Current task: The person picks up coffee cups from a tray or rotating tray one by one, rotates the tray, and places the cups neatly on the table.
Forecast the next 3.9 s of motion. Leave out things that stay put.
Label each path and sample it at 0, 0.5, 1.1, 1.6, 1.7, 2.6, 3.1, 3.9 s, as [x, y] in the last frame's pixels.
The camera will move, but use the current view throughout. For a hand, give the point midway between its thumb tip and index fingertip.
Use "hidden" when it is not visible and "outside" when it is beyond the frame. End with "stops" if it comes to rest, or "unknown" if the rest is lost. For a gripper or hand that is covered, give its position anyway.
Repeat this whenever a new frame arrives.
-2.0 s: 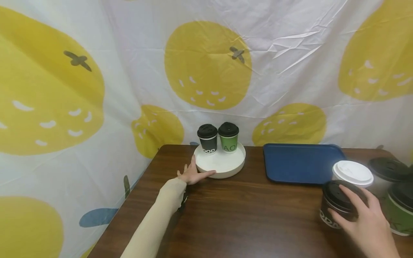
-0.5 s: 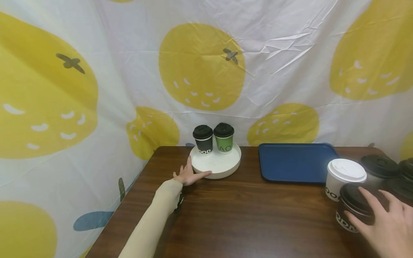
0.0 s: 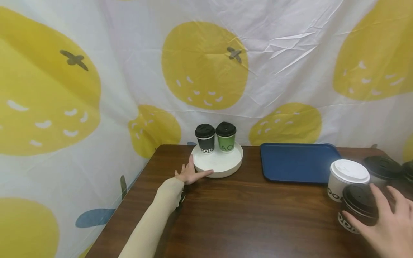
right hand: [347, 193] [282, 188] [253, 180] [238, 171] [236, 170] [219, 158] [213, 154] [210, 152]

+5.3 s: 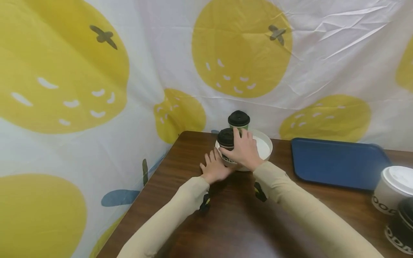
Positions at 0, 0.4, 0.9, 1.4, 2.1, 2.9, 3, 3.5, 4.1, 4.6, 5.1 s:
black paper cup with black lid: [227, 145] [227, 146] [229, 146] [239, 147] [250, 146] [262, 143] [263, 144] [271, 147] [279, 151] [289, 156] [300, 162]
right hand: [223, 136] [219, 136] [221, 138] [229, 138] [236, 136] [245, 133] [246, 133] [251, 135] [257, 139] [266, 143] [275, 148]

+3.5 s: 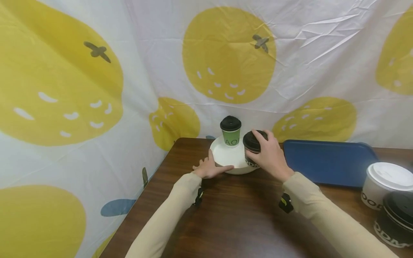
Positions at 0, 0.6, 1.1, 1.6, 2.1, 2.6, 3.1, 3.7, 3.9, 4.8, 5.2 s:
black paper cup with black lid: [256, 148] [262, 152] [271, 156] [281, 161] [287, 165] [291, 166] [294, 167] [301, 168] [304, 170] [316, 173] [322, 174]
right hand: [243, 139] [249, 142] [257, 145] [266, 150] [272, 153] unknown

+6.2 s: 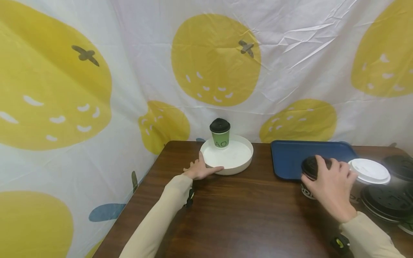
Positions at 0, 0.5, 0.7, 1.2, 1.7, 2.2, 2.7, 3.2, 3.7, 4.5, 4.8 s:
green paper cup with black lid: [220, 133] [220, 133] [220, 133] [220, 133] [220, 133] [220, 133] [220, 133] [220, 133] [220, 133] [197, 146] [199, 146]
right hand: [299, 163] [302, 165] [296, 163] [284, 162] [280, 162] [274, 164] [265, 164] [242, 154] [216, 143] [199, 138] [199, 139]

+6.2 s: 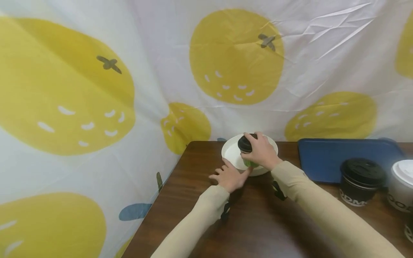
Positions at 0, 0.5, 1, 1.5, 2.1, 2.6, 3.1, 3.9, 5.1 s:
green paper cup with black lid: [250, 150] [258, 147] [263, 148] [271, 153] [283, 161] [296, 171] [308, 176] [333, 194] [379, 219]
right hand: [237, 142] [245, 138] [248, 138] [255, 142] [264, 149] [275, 156] [284, 161] [303, 175] [337, 193]

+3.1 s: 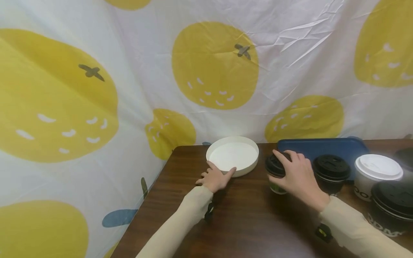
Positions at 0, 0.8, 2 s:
green paper cup with black lid: [279, 173] [298, 186] [334, 204]
right hand: [263, 161] [280, 174] [309, 188]

